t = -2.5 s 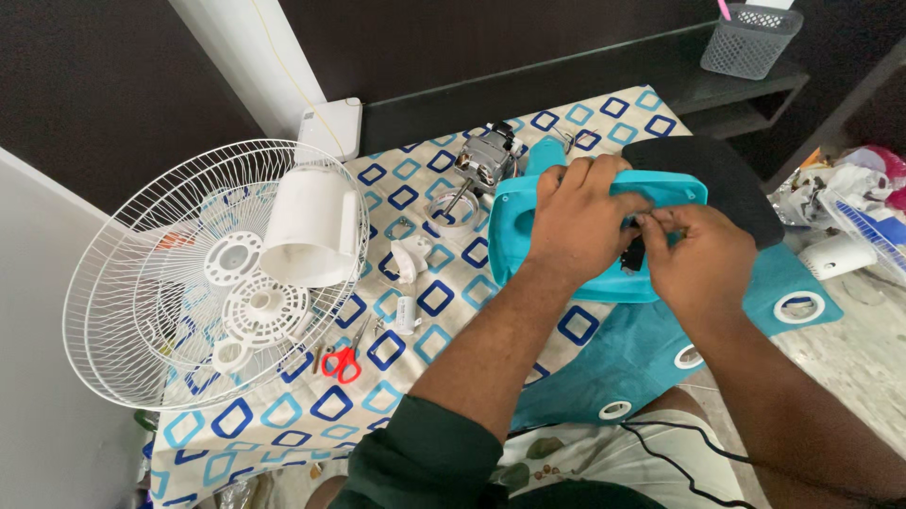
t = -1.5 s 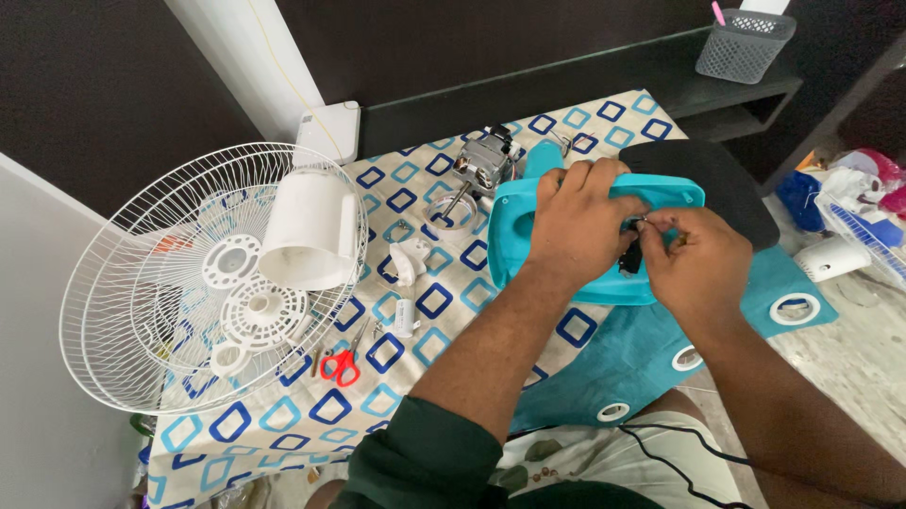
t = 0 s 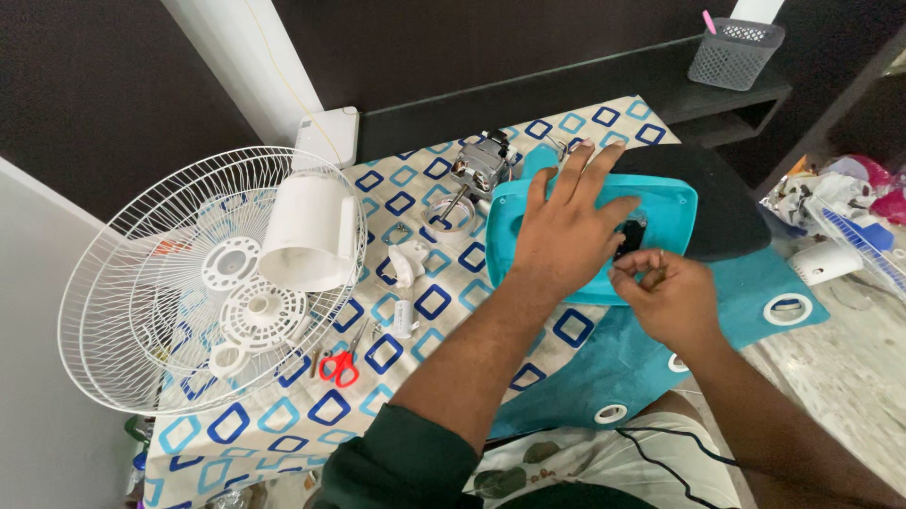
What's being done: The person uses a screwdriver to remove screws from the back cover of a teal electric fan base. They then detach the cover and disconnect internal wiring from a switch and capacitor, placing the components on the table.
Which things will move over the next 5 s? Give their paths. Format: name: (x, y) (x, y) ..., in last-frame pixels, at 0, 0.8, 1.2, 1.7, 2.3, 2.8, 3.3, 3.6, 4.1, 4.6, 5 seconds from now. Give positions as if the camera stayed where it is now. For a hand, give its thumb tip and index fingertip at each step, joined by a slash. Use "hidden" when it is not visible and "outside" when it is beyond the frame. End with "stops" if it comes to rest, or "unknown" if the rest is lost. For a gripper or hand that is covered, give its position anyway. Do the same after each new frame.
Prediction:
black switch block: (630, 238) (630, 238) (630, 238) (630, 238) (630, 238) (621, 245) (600, 290) (564, 317) (489, 324) (471, 323) (474, 322)
yellow-handled screwdriver: hidden (529, 322) (538, 334) (539, 337) (645, 289) (636, 291) (627, 293) (595, 331) (564, 312) (530, 324) (578, 311)
small metal screw: (614, 264) (500, 346) hidden hidden hidden hidden hidden hidden hidden hidden hidden
white wire: hidden (565, 228) (565, 228) (565, 228) (565, 228) (565, 228) (550, 265) (529, 272) (501, 270) stops
red wire: hidden (558, 255) (558, 255) (558, 255) (558, 255) (558, 255) (548, 275) hidden hidden hidden hidden
left hand: (616, 242)/(630, 207) (500, 359)/(494, 352) (406, 346)/(400, 339) (358, 364)/(347, 349) (487, 323)/(455, 281) (496, 282)/(488, 256) (494, 282)/(476, 255) (496, 297)/(485, 282) (487, 335)/(466, 303) (464, 329)/(445, 293) (467, 330)/(452, 294)
right hand: (615, 277)/(620, 271) (507, 343)/(511, 348) (503, 337)/(504, 339) (505, 338)/(504, 338) (599, 277)/(632, 261) (602, 257)/(635, 251) (589, 294)/(614, 298) (558, 301)/(569, 298) (534, 312)/(537, 307) (531, 341)/(528, 314) (502, 308)/(500, 303)

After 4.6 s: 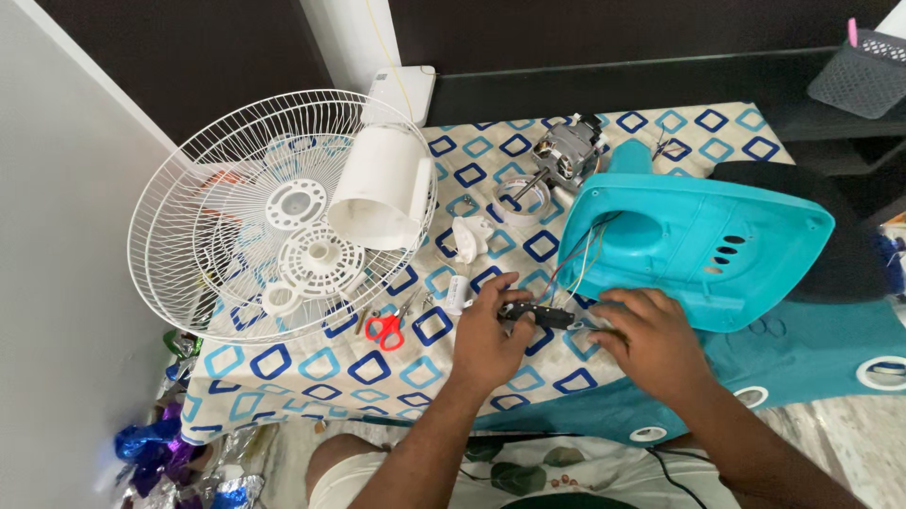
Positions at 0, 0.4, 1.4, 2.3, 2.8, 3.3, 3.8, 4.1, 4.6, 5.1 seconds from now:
yellow-handled screwdriver: (600, 328) (635, 333) stops
white wire: (582, 264) (582, 264) (573, 262) (571, 256) (568, 255) (605, 250) (597, 257) stops
left hand: (528, 318)/(514, 276) (530, 320)/(522, 280) (557, 308)/(555, 294) (544, 298)/(545, 299) (543, 295)/(546, 300) (535, 302)/(536, 278) (536, 309)/(531, 272) (534, 316)/(533, 290) (535, 309)/(538, 283) (538, 304)/(536, 297)
right hand: (592, 345)/(596, 316) (570, 304)/(569, 298) (558, 313)/(557, 308) (559, 311)/(560, 308) (563, 310)/(560, 304) (591, 285)/(585, 283) (599, 291)/(623, 252) (565, 317)/(570, 298) (556, 312)/(550, 302) (553, 318)/(552, 302)

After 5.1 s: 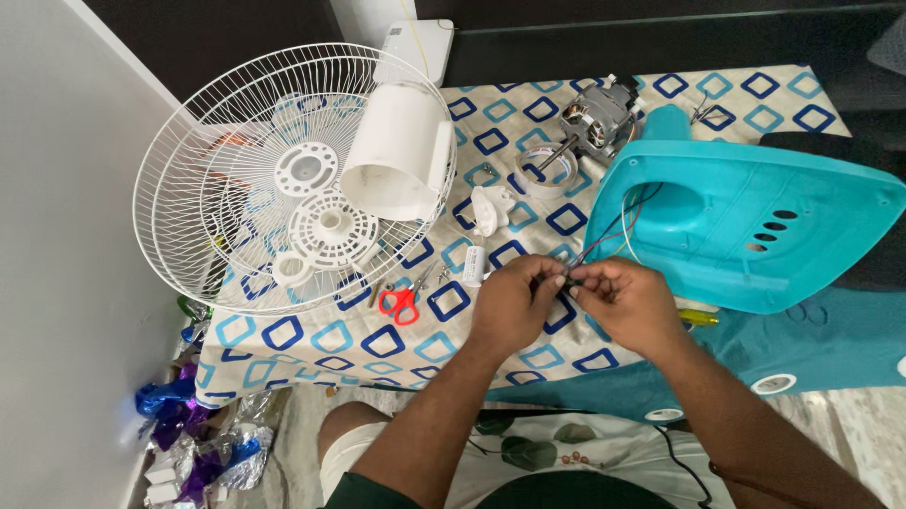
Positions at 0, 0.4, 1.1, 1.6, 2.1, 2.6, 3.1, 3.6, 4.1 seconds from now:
left hand: (561, 279)/(558, 272) (559, 280)/(557, 275) (558, 282)/(553, 281) (547, 277)/(542, 274) (564, 283)/(558, 284) (567, 286)/(560, 288) (575, 319)/(576, 308) (556, 292)/(556, 260) (555, 292)/(557, 266)
right hand: (574, 294)/(573, 277) (569, 294)/(572, 286) (566, 293)/(573, 282) (568, 292)/(572, 276) (579, 289)/(583, 287) (616, 277)/(616, 283) (584, 288)/(586, 267) (628, 289)/(621, 268) (578, 281)/(571, 266)

